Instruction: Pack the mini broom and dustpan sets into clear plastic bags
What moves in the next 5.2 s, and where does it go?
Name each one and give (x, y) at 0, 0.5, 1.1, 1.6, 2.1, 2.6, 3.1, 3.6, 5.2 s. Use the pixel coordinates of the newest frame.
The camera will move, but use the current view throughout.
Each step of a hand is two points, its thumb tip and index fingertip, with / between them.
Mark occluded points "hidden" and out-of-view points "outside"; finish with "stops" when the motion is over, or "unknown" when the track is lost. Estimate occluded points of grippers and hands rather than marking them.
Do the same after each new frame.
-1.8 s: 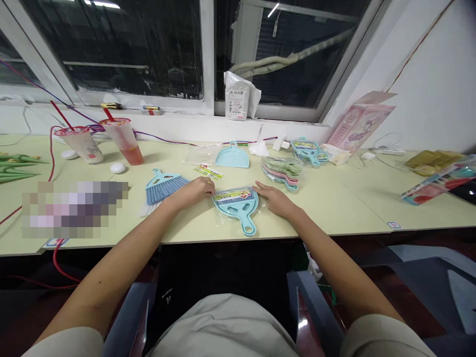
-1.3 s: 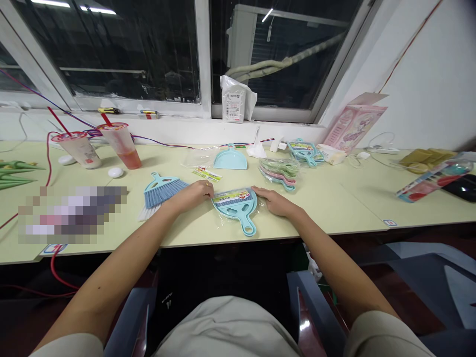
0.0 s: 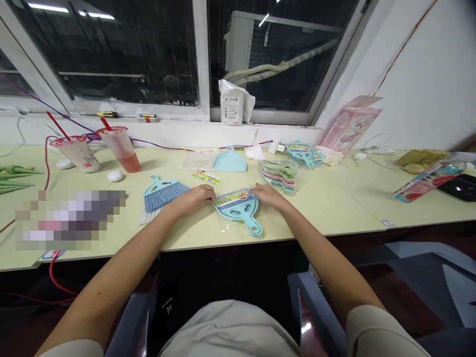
bagged blue broom and dustpan set: (238, 207) (255, 202) (271, 206) (278, 207) (266, 206) stops
light blue mini dustpan: (230, 162) (230, 162) (230, 162) (230, 162) (230, 162) (230, 162) (229, 161) (234, 141) (215, 171)
blue mini broom: (163, 193) (163, 193) (163, 193) (163, 193) (163, 193) (163, 193) (163, 193) (163, 193) (170, 175)
left hand: (211, 200)/(214, 205) (234, 219)/(236, 214) (231, 209)/(231, 213) (229, 209)/(229, 213) (221, 202)/(224, 206) (219, 199)/(221, 202) (219, 200)/(221, 204) (214, 193)/(216, 197) (161, 162)/(156, 166)
right hand: (249, 191)/(249, 189) (277, 210)/(267, 206) (296, 206)/(286, 204) (304, 206)/(293, 202) (254, 191)/(246, 189) (244, 167)/(245, 163) (247, 167)/(247, 164) (250, 155)/(248, 153) (230, 181)/(233, 173)

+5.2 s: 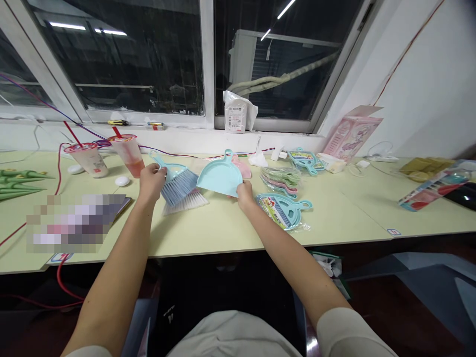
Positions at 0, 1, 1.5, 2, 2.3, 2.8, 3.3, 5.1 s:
light blue mini dustpan: (220, 178) (215, 199) (222, 209) (245, 176) (242, 179) (239, 180) (240, 181) (233, 182)
blue mini broom: (176, 180) (216, 194) (222, 204) (248, 175) (244, 178) (242, 179) (242, 179) (238, 181)
colorful printed label card: hidden hidden hidden (214, 184) (209, 182) (207, 183) (204, 185) (228, 183)
left hand: (168, 168)/(163, 172) (217, 179)/(212, 184) (227, 187)/(215, 189) (206, 181)/(210, 178) (220, 194)/(223, 189) (221, 193)/(221, 196) (204, 173)/(205, 176) (185, 171)/(184, 170)
right hand: (234, 188)/(237, 180) (225, 186)/(229, 185) (224, 188)/(226, 190) (257, 175)/(262, 173) (253, 180)/(259, 174) (252, 179)/(255, 173) (253, 179)/(257, 173) (244, 182)/(248, 179)

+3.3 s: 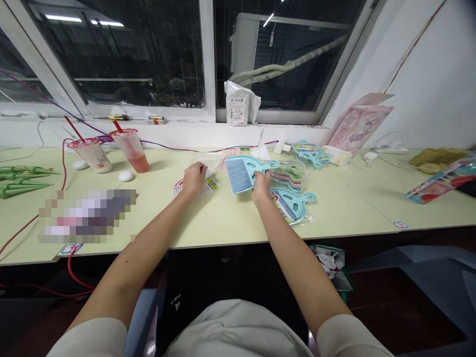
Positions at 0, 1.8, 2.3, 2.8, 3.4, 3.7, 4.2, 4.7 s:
light blue mini dustpan: (242, 174) (236, 176) (235, 177) (236, 175) (236, 174) (238, 170) (239, 170) (223, 171)
blue mini broom: (245, 173) (240, 174) (239, 175) (240, 174) (240, 173) (243, 169) (244, 169) (228, 169)
colorful printed label card: (206, 178) (230, 177) (229, 178) (230, 176) (230, 175) (232, 171) (235, 171) (218, 172)
clear plastic bag: (207, 162) (201, 164) (199, 166) (201, 165) (203, 165) (206, 165) (230, 191) (229, 191)
left hand: (205, 167)/(207, 170) (186, 165)/(185, 164) (184, 160)/(183, 162) unknown
right hand: (256, 172)/(259, 166) (246, 176)/(250, 172) (245, 176)/(249, 172) (247, 175)/(251, 171) (248, 174)/(252, 171) (250, 171)/(255, 169) (251, 171)/(256, 167) (238, 169)/(241, 168)

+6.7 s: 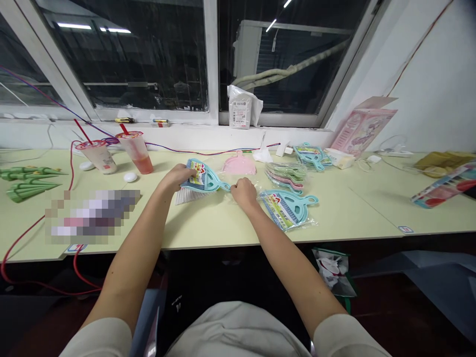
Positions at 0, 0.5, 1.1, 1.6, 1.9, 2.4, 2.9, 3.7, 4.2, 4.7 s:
light blue mini dustpan: (202, 177) (212, 175) (218, 182) (221, 181) (220, 174) stops
blue mini broom: (207, 178) (217, 176) (222, 182) (225, 181) (226, 174) stops
colorful printed label card: (196, 174) (206, 173) (215, 180) (215, 180) (212, 175) (209, 175) (213, 176) stops
clear plastic bag: (243, 189) (239, 186) (239, 186) (238, 184) (238, 179) (236, 179) (235, 181) (234, 180) (230, 181) (230, 179)
left hand: (198, 178)/(196, 174) (209, 175)/(208, 170) (218, 183)/(216, 179) (218, 182)/(216, 178) (216, 175)/(215, 170) (210, 176)/(211, 170) (217, 177)/(214, 172) (216, 177)/(217, 171) (209, 167)/(207, 164) (210, 174)/(205, 168)
right hand: (236, 186)/(235, 188) (232, 180)/(231, 184) (232, 179)/(231, 182) (237, 172)/(234, 177) (256, 170)/(255, 168) (251, 174)/(250, 168) (247, 176)/(248, 176) (247, 176)/(248, 176) (249, 176)/(249, 176) (252, 175)/(252, 176)

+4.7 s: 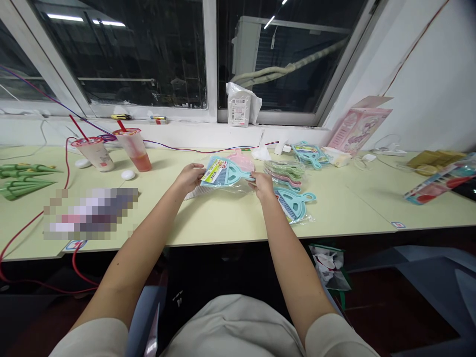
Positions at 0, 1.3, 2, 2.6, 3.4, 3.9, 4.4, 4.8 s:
left hand: (209, 172)/(204, 166) (223, 180)/(220, 172) (215, 182)/(222, 172) (217, 174)/(220, 170) (218, 182)/(219, 173) (223, 182)/(222, 170) (223, 187)/(224, 169) (221, 179)/(225, 168)

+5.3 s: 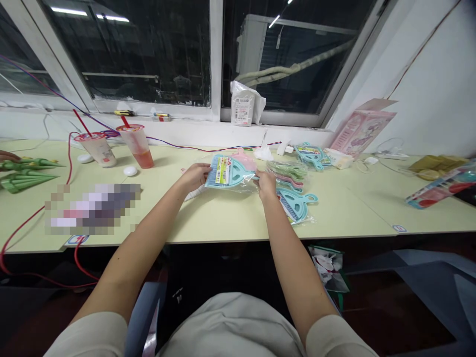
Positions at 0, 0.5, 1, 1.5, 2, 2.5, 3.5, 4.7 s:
light blue mini dustpan: (228, 172) (229, 172) (224, 178) (225, 195) (233, 205) (234, 205) (237, 205) (239, 204)
blue mini broom: (234, 173) (234, 173) (229, 179) (228, 198) (234, 207) (236, 208) (238, 207) (240, 206)
colorful printed label card: (223, 171) (224, 171) (220, 177) (221, 191) (230, 199) (231, 199) (235, 198) (238, 198)
clear plastic bag: (229, 176) (229, 175) (225, 181) (225, 198) (232, 207) (233, 207) (236, 206) (238, 203)
left hand: (215, 170)/(217, 167) (212, 168)/(208, 169) (209, 172)/(202, 172) (213, 177)/(215, 180) (227, 181)/(230, 180) (224, 191)/(226, 193) (229, 190)/(228, 193) (215, 186)/(223, 180)
right hand: (255, 171)/(255, 171) (256, 171)/(256, 171) (253, 178)/(253, 179) (249, 200)/(253, 207) (243, 186)/(237, 184) (250, 189)/(244, 188) (254, 187)/(249, 188) (257, 186)/(252, 186)

